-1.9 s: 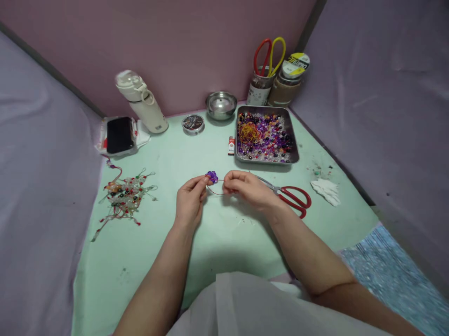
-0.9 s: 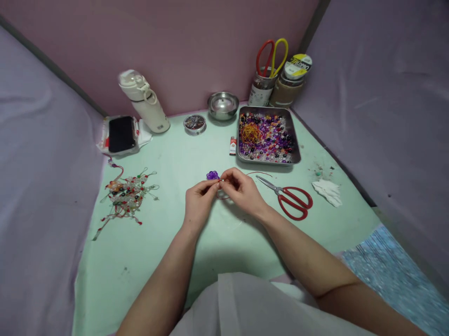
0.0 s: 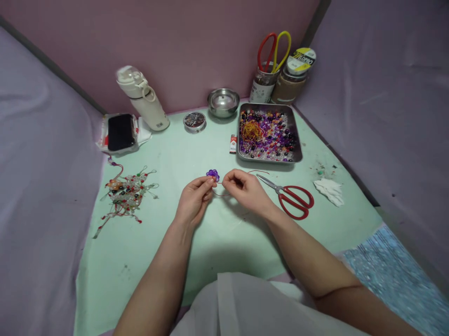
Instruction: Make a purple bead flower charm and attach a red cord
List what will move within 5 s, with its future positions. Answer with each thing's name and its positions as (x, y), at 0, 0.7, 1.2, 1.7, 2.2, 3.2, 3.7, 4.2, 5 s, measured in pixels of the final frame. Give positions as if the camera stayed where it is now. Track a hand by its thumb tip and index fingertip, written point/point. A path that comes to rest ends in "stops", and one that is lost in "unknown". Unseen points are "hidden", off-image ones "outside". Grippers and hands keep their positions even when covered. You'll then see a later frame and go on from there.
thin red cord: (220, 188) (221, 184) (227, 182) (228, 183) (223, 184) (218, 197) (218, 197) (218, 195) (221, 193)
left hand: (216, 180)/(215, 180) (221, 182)/(221, 181) (218, 180)/(217, 181) (218, 179)/(223, 185) (217, 183)/(217, 187) (113, 135)/(123, 143) unknown
right hand: (224, 184)/(223, 186) (224, 181)/(225, 184) (233, 172)/(236, 177) (232, 173)/(235, 176) (229, 177)/(233, 180) (221, 192)/(225, 197) (220, 191)/(225, 197) (221, 191)/(224, 196) (222, 187)/(224, 192)

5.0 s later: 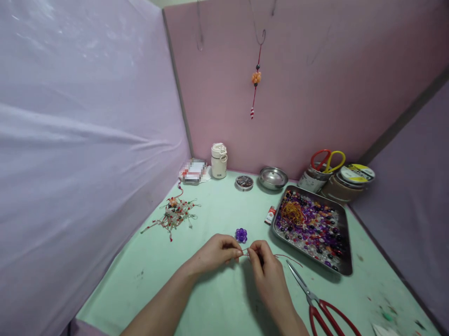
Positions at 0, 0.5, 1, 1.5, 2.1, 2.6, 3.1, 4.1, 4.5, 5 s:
left hand: (244, 254)/(243, 257) (241, 244)/(237, 248) (239, 251)/(237, 253) (236, 240)/(232, 244) (233, 254)/(239, 261) (239, 252)/(242, 258) (242, 248)/(246, 252) (245, 253)/(247, 255) (245, 254)/(248, 256) (242, 247)/(243, 250)
right hand: (251, 249)/(250, 255) (253, 247)/(253, 254) (254, 246)/(254, 253) (249, 249)/(253, 240) (242, 257)/(234, 257) (244, 247)/(244, 257) (248, 246)/(249, 254) (245, 251)/(248, 261) (244, 254)/(245, 261) (245, 251)/(244, 254)

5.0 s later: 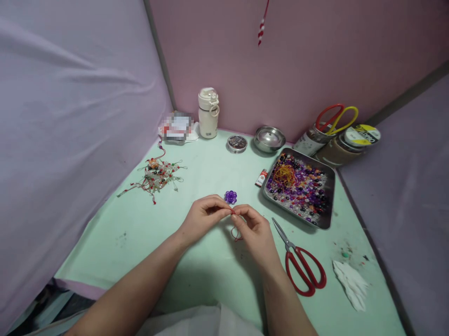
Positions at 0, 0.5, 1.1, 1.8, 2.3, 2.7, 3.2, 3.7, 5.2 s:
thin red cord: (234, 218) (235, 223) (237, 214) (232, 218) (225, 217) (226, 215) (216, 216) (229, 213) (233, 218)
left hand: (231, 210)/(232, 213) (233, 224)/(234, 224) (228, 208)/(228, 209) (230, 209)/(230, 210) (228, 207)/(228, 210) (227, 205)/(226, 209) (223, 200)/(224, 204) (227, 203)/(227, 205) (234, 212)/(235, 213)
right hand: (233, 214)/(233, 216) (238, 212)/(235, 215) (260, 216)/(253, 209) (241, 212)/(241, 218) (234, 220)/(220, 211) (216, 235)/(209, 236) (199, 290)/(187, 295) (231, 223)/(228, 228) (232, 215)/(236, 211)

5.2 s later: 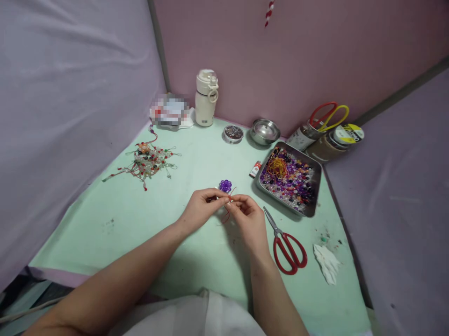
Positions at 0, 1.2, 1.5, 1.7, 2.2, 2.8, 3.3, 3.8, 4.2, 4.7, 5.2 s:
thin red cord: (229, 205) (240, 215) (240, 213) (239, 212) (237, 206) (234, 206) (231, 201) (233, 199) (232, 202) (234, 199) (234, 203)
left hand: (230, 199)/(230, 201) (234, 225)/(234, 225) (235, 222)/(235, 222) (234, 224)/(235, 225) (234, 208)/(234, 209) (232, 202)/(236, 201) (230, 198)/(232, 195) (226, 192)/(228, 192) (231, 203)/(231, 204) (229, 198)/(230, 199) (227, 197)/(227, 200)
right hand: (228, 202)/(232, 199) (296, 194)/(297, 192) (303, 195)/(304, 194) (273, 190)/(273, 188) (255, 197)/(257, 188) (242, 196)/(240, 197) (233, 203)/(233, 201) (237, 203)/(234, 208) (235, 204)/(230, 200) (239, 203)/(237, 205) (245, 201)/(244, 203)

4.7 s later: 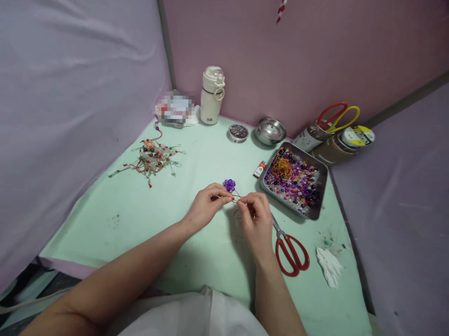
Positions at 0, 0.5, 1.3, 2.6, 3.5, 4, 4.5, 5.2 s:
thin red cord: (237, 199) (237, 203) (238, 204) (236, 203) (237, 207) (238, 209) (237, 207) (238, 219)
left hand: (233, 197)/(234, 199) (231, 197)/(230, 199) (229, 205)/(233, 210) (230, 202)/(231, 207) (235, 206)/(239, 208) (236, 208)/(241, 210) (235, 206)/(237, 207) (237, 214)/(238, 215)
right hand: (243, 203)/(240, 205) (249, 201)/(247, 203) (251, 204)/(251, 208) (241, 208)/(235, 207) (238, 208)/(237, 214) (238, 210)/(238, 218) (239, 207)/(236, 212) (244, 207)/(242, 209)

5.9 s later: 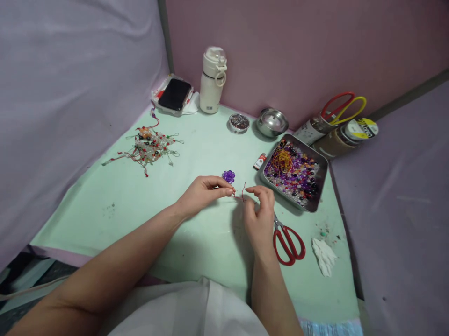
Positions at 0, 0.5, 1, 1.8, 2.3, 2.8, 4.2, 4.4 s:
thin red cord: (239, 194) (238, 193) (233, 200) (223, 201) (224, 197) (226, 194) (234, 194) (238, 200)
left hand: (234, 191)/(233, 191) (231, 187)/(230, 189) (230, 187)/(229, 190) (230, 188)/(228, 190) (228, 181)/(227, 183) (227, 181)/(226, 182) (233, 197)/(238, 199) (235, 198)/(238, 199)
right hand: (252, 199)/(246, 192) (253, 199)/(252, 198) (251, 200)/(246, 192) (191, 241)/(182, 245) (229, 204)/(227, 215) (235, 200)/(233, 210) (236, 195)/(235, 192) (249, 191)/(246, 191)

